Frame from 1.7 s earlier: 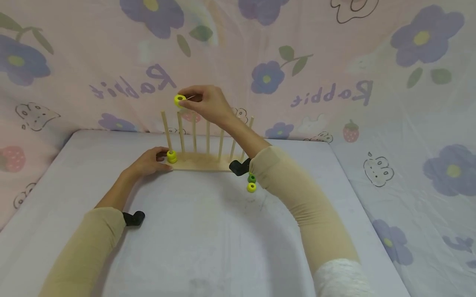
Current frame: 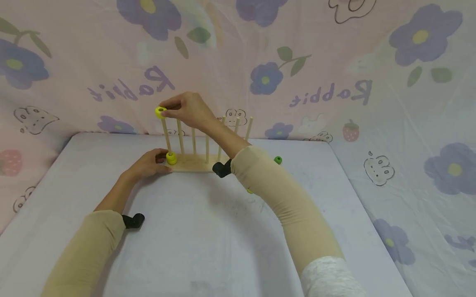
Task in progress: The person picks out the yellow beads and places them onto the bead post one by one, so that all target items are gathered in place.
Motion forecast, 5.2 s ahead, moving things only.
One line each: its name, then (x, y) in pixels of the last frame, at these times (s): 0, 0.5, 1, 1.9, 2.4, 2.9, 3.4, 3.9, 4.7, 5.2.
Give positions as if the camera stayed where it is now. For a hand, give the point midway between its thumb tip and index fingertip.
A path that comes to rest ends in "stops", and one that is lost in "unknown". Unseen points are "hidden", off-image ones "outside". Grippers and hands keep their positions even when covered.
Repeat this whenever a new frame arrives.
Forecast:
yellow bead: (161, 112) (170, 152) stops
right hand: (160, 110) (162, 108) (172, 100) (226, 104) (249, 109) (261, 121) (267, 139) (270, 151) (271, 161) (269, 162)

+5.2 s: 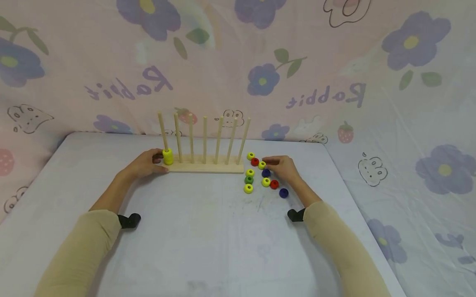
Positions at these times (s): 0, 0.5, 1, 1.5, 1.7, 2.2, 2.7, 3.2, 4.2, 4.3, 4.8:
yellow bead: (262, 165) (262, 165) (263, 162) (265, 151) (266, 145) (267, 134) (263, 122) (257, 110) (222, 98) (217, 98) (197, 97)
right hand: (266, 163) (265, 163) (265, 161) (267, 150) (267, 143) (269, 132) (265, 121) (259, 110) (223, 98) (218, 97) (197, 96)

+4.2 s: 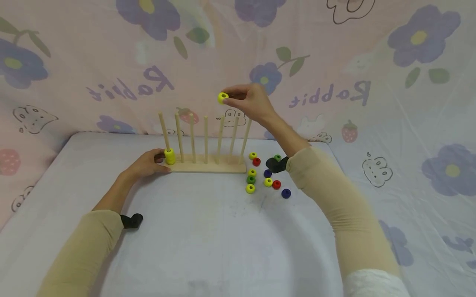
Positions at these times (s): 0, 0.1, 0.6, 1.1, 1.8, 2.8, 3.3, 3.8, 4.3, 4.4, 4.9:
yellow bead: (223, 97) (218, 98) (198, 97) (176, 97) (161, 106) (160, 114) (169, 149) stops
right hand: (223, 97) (218, 96) (197, 95) (175, 95) (160, 106) (160, 112) (163, 108) (177, 103) (204, 100) (210, 100) (235, 106)

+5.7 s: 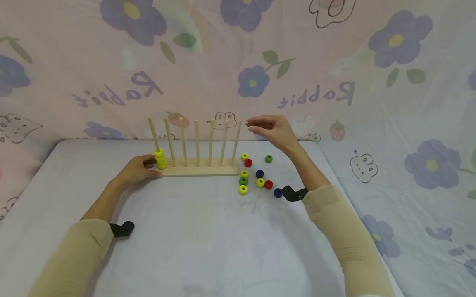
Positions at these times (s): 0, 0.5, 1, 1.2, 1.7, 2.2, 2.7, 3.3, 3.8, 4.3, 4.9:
yellow bead: (260, 182) (260, 182) (260, 182) (260, 182) (260, 182) (260, 182) (259, 183) (260, 182) (261, 175) (261, 163) (256, 148)
right hand: (251, 126) (262, 146) (266, 161) (266, 166) (267, 177) (265, 180) (262, 183) (262, 182) (263, 176) (264, 165) (259, 148)

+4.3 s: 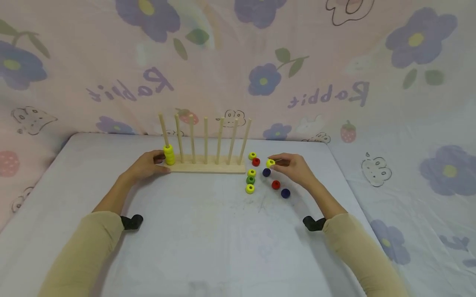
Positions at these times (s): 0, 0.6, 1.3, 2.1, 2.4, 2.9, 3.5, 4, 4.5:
yellow bead: (270, 163) (266, 148) (263, 129) (252, 112) (244, 110) (228, 108) (205, 107) (193, 105) (173, 105)
right hand: (273, 165) (268, 148) (265, 128) (253, 112) (245, 110) (229, 107) (205, 106) (192, 104) (173, 105)

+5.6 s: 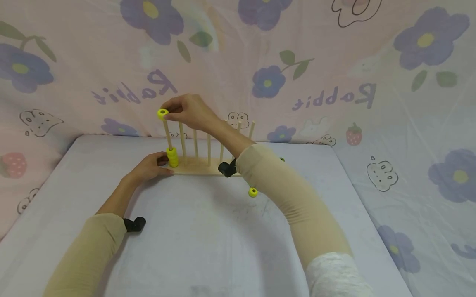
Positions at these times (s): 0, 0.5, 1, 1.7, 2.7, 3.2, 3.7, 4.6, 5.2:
yellow bead: (163, 114) (164, 117) (171, 147) stops
right hand: (162, 113) (164, 116) (170, 109) (200, 104) (246, 108) (260, 120) (264, 136) (262, 153) (256, 159)

